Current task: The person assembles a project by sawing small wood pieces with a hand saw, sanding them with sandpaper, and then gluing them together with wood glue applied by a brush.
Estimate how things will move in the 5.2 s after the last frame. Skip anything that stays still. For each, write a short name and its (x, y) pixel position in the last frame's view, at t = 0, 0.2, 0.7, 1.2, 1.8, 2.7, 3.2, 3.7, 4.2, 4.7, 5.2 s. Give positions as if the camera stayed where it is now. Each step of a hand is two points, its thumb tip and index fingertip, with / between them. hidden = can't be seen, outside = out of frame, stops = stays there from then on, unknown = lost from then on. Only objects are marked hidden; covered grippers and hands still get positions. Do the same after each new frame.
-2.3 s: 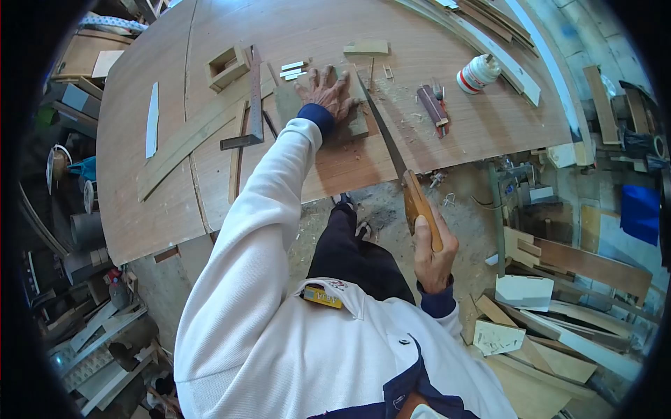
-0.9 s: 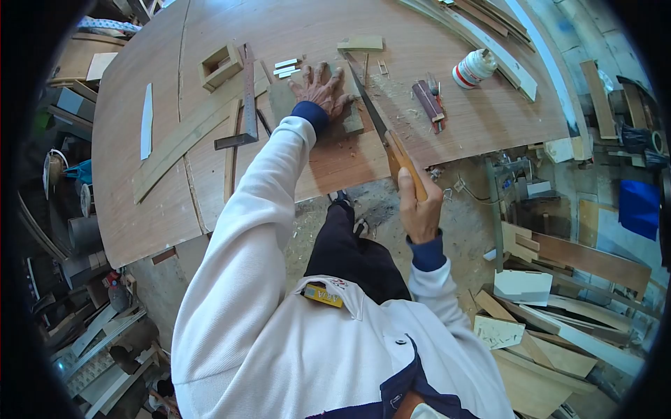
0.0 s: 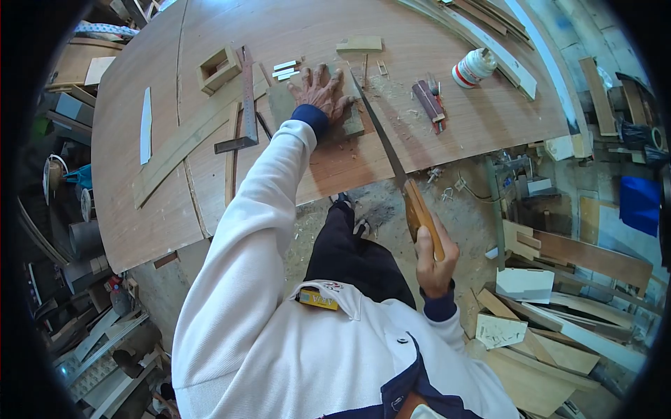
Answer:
hand saw with wooden handle: (398, 171) (390, 146) (407, 173) (408, 161) (409, 170) (395, 161) (404, 167) (405, 170) (404, 176) (403, 172) (395, 151)
small rectangular plywood piece: (331, 89) (330, 89) (332, 88) (331, 88) (344, 72) (322, 80) (325, 83) stops
left hand: (346, 97)/(337, 70) (347, 97)/(340, 70) (346, 99)/(339, 73) (346, 102)/(337, 72) (343, 78)/(330, 52) (335, 78)/(320, 57) (337, 81)/(324, 62) stops
right hand: (422, 220)/(423, 202) (410, 189)/(412, 173) (420, 218)/(428, 197) (419, 224)/(429, 201) (426, 242)/(436, 217) (404, 227)/(419, 202) (417, 228)/(429, 203) (429, 237)/(436, 211) (430, 240)/(436, 216) (428, 238)/(435, 213) (420, 206)/(424, 184)

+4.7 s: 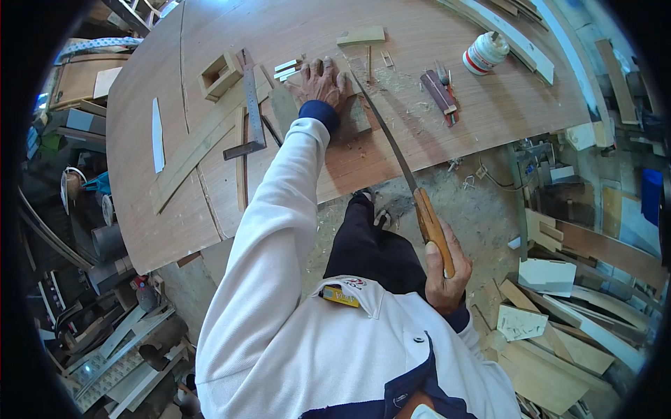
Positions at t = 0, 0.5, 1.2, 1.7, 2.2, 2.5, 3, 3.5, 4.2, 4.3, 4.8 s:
hand saw with wooden handle: (407, 176) (397, 155) (385, 130) (394, 147) (402, 161) (404, 164) (396, 155) (390, 136) (392, 149) (388, 140) (400, 168)
right hand: (433, 246)/(442, 219) (425, 214)/(430, 189) (411, 177)/(417, 159) (421, 203)/(424, 182) (429, 218)/(431, 196) (433, 227)/(434, 206) (423, 211)/(424, 191) (418, 191)/(420, 174) (425, 201)/(428, 180) (417, 191)/(418, 173) (425, 226)/(427, 208)

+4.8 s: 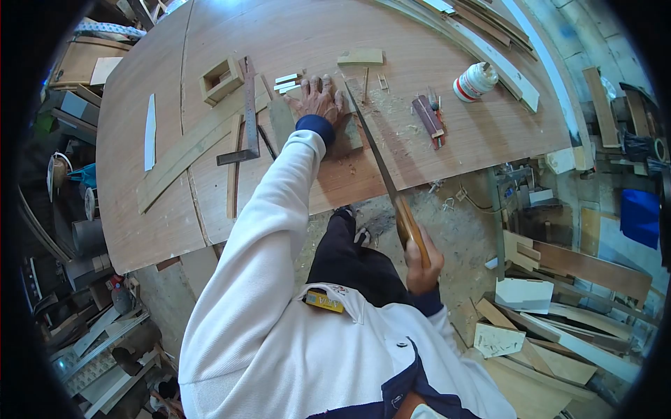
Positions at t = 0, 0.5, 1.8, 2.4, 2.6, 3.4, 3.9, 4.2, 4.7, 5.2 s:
hand saw with wooden handle: (389, 185) (393, 196) (394, 195) (384, 174) (393, 200) (391, 174) (394, 176) (392, 170) (401, 198) (402, 197)
right hand: (411, 240)/(412, 224) (415, 254)/(418, 236) (416, 254)/(420, 235) (403, 224)/(406, 205) (411, 254)/(413, 236) (402, 228)/(412, 204) (405, 236)/(417, 212) (402, 226)/(413, 202) (412, 259)/(424, 235) (416, 252)/(427, 229)

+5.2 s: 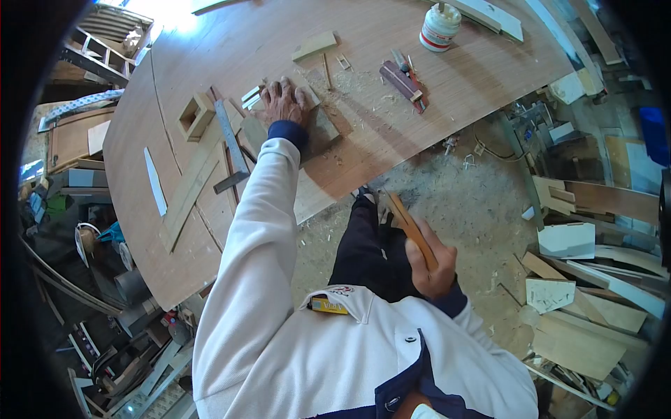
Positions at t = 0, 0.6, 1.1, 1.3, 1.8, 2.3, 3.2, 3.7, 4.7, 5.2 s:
hand saw with wooden handle: (377, 181) (364, 170) (372, 183) (355, 155) (353, 147) (373, 171) (386, 151) (338, 94) (344, 70) (344, 70)
maroon sandpaper block: (401, 82) (401, 82) (401, 82) (401, 82) (401, 82) (401, 82) (401, 82) (401, 82) (401, 81) (340, 91)
small rectangular plywood piece: (291, 102) (291, 102) (292, 102) (292, 102) (291, 102) (291, 102) (289, 101) (273, 100) (297, 129) (296, 127)
left hand: (298, 92)/(284, 79) (298, 91)/(285, 79) (298, 93)/(285, 78) (300, 95)/(287, 80) (299, 92)/(285, 79) (299, 92)/(285, 79) (298, 89)/(278, 75) (279, 106)/(278, 96) (310, 154)/(299, 111) (315, 143)/(294, 109)
right hand: (407, 237)/(414, 208) (398, 224)/(402, 199) (401, 233)/(406, 206) (381, 206)/(387, 180) (380, 198)/(385, 170) (406, 233)/(410, 205) (410, 206)/(418, 179) (344, 151)/(347, 116) (404, 93)/(411, 70) (336, 98)/(349, 79)

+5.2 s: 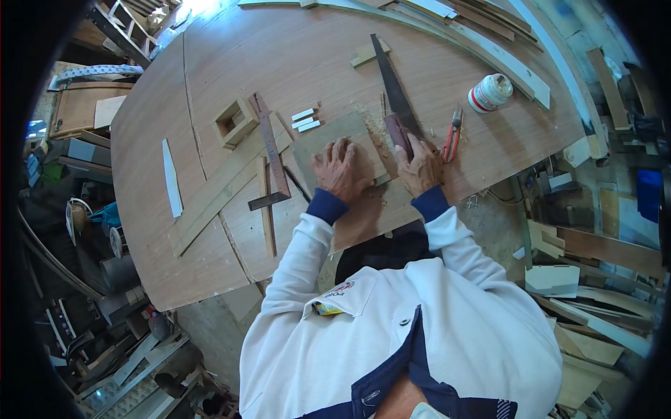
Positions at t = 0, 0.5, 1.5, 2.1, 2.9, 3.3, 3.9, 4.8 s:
maroon sandpaper block: (399, 137) (377, 132) (387, 124) (373, 137) (383, 148) (388, 150) (395, 157) (378, 124)
small rectangular plywood piece: (351, 162) (356, 161) (358, 161) (356, 161) (358, 161) (358, 162) (359, 166) (350, 139)
left hand: (367, 181)/(353, 145) (375, 177)/(363, 143) (375, 176)/(355, 137) (373, 176)/(352, 136) (375, 175)/(356, 138) (375, 175)/(357, 138) (376, 178)/(356, 144) (348, 145)/(344, 139)
right hand: (399, 146)/(411, 129) (377, 138)/(381, 123) (389, 136)/(390, 118) (378, 148)/(374, 131) (384, 156)/(387, 138) (388, 157)/(393, 144) (394, 167)/(399, 152) (385, 136)/(385, 121)

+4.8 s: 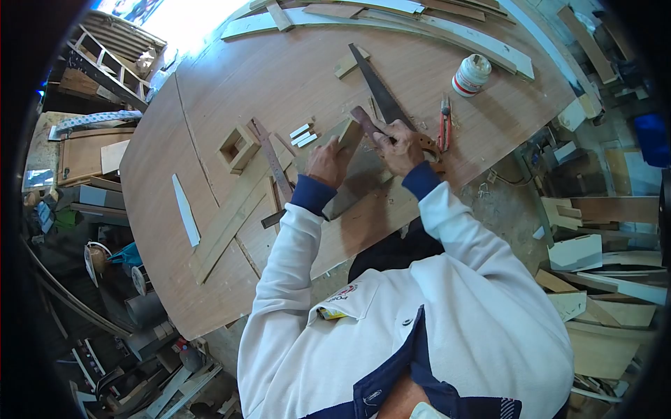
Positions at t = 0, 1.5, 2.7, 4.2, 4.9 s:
maroon sandpaper block: (368, 126) (361, 125) (361, 134) (388, 107) (425, 116)
small rectangular plywood piece: (345, 145) (346, 159) stops
left hand: (344, 150)/(339, 145) (360, 178)/(347, 152) (350, 179)/(344, 151) (358, 186)/(342, 161) (370, 178)/(353, 139)
right hand: (377, 136)/(375, 122) (364, 134)/(357, 118) (369, 146)/(356, 133) (392, 121)/(390, 105) (446, 122)/(453, 119)

